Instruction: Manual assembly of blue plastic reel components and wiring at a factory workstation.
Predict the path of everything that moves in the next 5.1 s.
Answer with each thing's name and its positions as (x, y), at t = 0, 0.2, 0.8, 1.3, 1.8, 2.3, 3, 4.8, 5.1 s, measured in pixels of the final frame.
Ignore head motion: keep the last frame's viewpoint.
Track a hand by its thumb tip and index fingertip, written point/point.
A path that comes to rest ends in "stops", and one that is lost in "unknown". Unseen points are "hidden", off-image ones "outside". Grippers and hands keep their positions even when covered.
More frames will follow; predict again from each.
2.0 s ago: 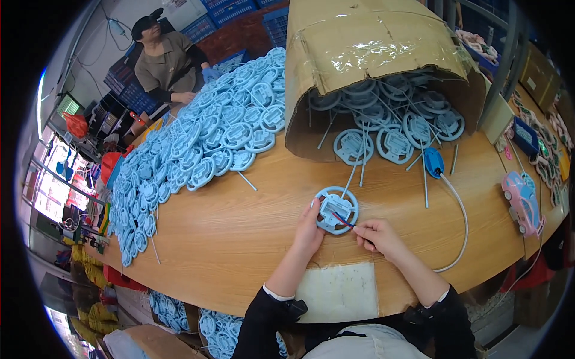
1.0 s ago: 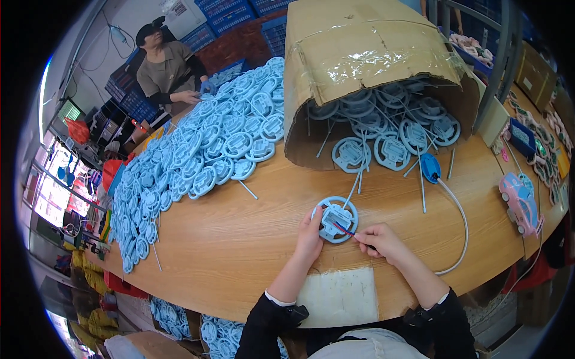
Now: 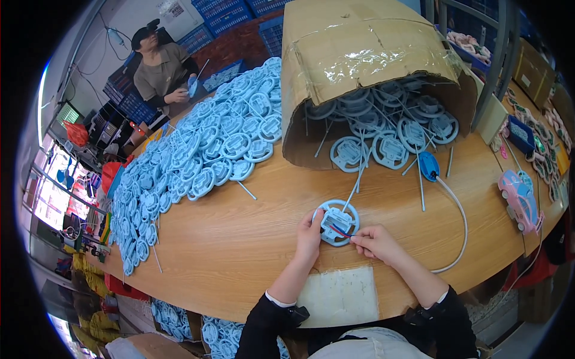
left hand: (318, 210)/(326, 210) (323, 211)/(330, 211) (310, 212)/(315, 212) (314, 210)/(321, 218) (321, 210)/(325, 223) (321, 211)/(325, 221) (319, 219)/(322, 212) (331, 236)/(325, 209) (330, 234)/(326, 209)

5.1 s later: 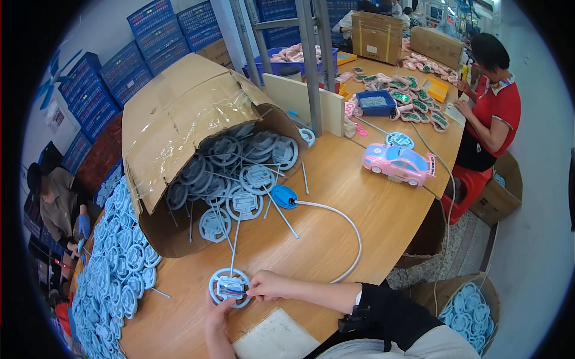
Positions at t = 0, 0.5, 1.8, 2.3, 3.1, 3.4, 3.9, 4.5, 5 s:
light blue plastic wheel with antenna: (216, 224) (216, 224) (216, 224) (216, 224) (221, 236) (223, 278) (210, 310) (221, 277) (223, 279)
red and blue wire probe: (244, 292) (246, 292) (252, 275) (245, 263) (241, 267) (240, 265) (238, 284) (249, 281) (249, 282)
left hand: (235, 299)/(221, 281) (231, 303)/(218, 285) (189, 267)/(187, 265) (227, 230)/(208, 231) (212, 235)/(204, 239) (214, 279)/(213, 276) (199, 311)/(202, 303) (212, 277)/(219, 270) (215, 277)/(223, 271)
right hand: (248, 293)/(255, 298) (250, 293)/(260, 297) (258, 281)/(259, 282) (252, 268)/(255, 271) (246, 270)/(249, 274) (245, 271)/(248, 275) (247, 286)/(247, 290) (255, 280)/(258, 283) unknown

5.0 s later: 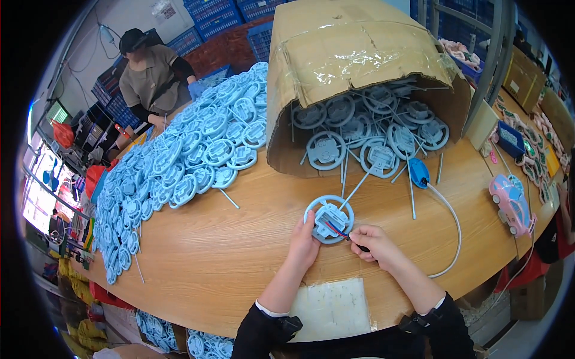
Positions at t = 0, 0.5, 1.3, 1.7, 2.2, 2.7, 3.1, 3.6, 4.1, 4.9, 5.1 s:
light blue plastic wheel with antenna: (329, 219) (336, 218) (337, 221) (345, 218) (335, 217) (341, 218) (346, 217) stops
left hand: (309, 212)/(320, 210) (308, 212)/(317, 207) (299, 212)/(310, 209) (312, 217)/(315, 206) (329, 233)/(322, 211) stops

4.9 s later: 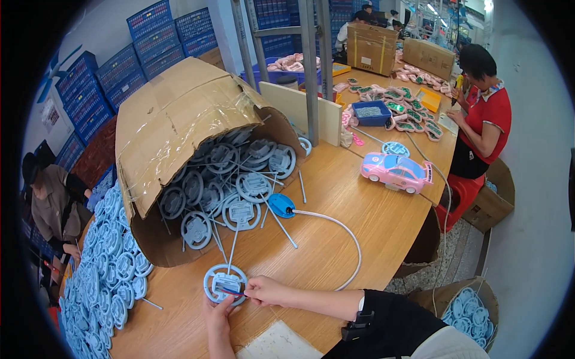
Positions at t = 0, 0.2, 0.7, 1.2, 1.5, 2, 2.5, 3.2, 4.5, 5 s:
light blue plastic wheel with antenna: (226, 285) (224, 285) (228, 284) (230, 284) (223, 286) (195, 352) (99, 270) hidden hidden hidden
light blue plastic wheel with antenna: (196, 230) (196, 230) (196, 230) (196, 230) (196, 230) (196, 230) (196, 230) (196, 230) (225, 291) (221, 294)
red and blue wire probe: (243, 294) (243, 294) (246, 292) (246, 293) (240, 295) (243, 308) (244, 301) (243, 274) (249, 292) (243, 298)
left hand: (231, 297)/(217, 283) (231, 298)/(219, 284) (236, 295)/(225, 282) (237, 297)/(225, 283) (229, 299)/(216, 283) outside/(186, 351) (102, 279)/(104, 277) (206, 252)/(194, 240) (209, 283)/(219, 277) (206, 289)/(214, 289)

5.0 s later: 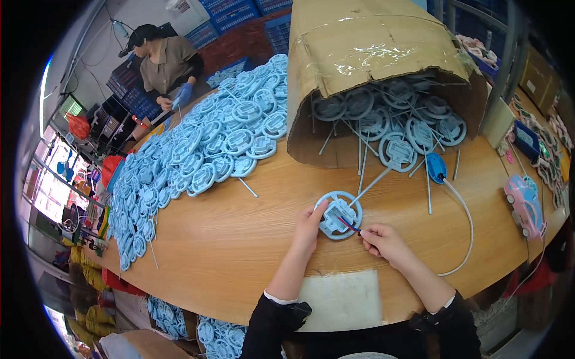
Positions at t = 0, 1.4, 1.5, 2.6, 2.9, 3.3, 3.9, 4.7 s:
red and blue wire probe: (356, 230) (354, 234) (353, 233) (340, 232) (340, 232) (342, 232) (350, 230) (342, 227)
left hand: (323, 202)/(330, 206) (325, 203)/(332, 206) (324, 203)/(330, 205) (314, 203)/(323, 208) (311, 202)/(321, 207) (314, 203)/(322, 204) (337, 228)/(333, 205) (330, 227)/(327, 204)
right hand: (362, 234)/(361, 240) (358, 234)/(353, 240) (356, 234)/(352, 240) (345, 232)/(345, 236) (344, 233)/(344, 238) (346, 232)/(345, 239) (355, 231)/(352, 238) (347, 230)/(346, 234)

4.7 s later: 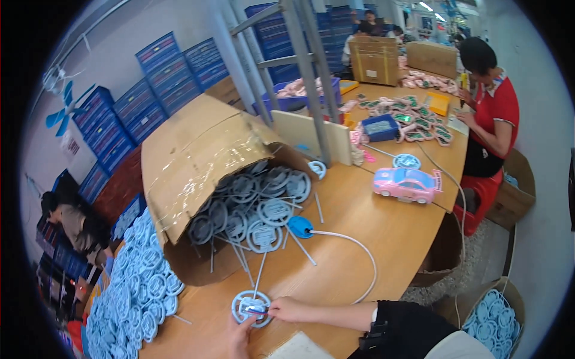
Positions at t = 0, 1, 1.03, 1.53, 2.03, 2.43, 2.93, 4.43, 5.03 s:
light blue plastic wheel with antenna: (252, 309) (258, 307) (257, 308) (256, 307) (254, 307) (250, 308) (255, 306) (252, 304) (182, 306)
left hand: (256, 318)/(244, 303) (262, 315)/(251, 302) (261, 316)/(250, 302) (261, 313)/(250, 304) (257, 316)/(244, 302) (257, 317)/(244, 303) (260, 315)/(248, 302) (255, 315)/(245, 302) (236, 314)/(226, 299)

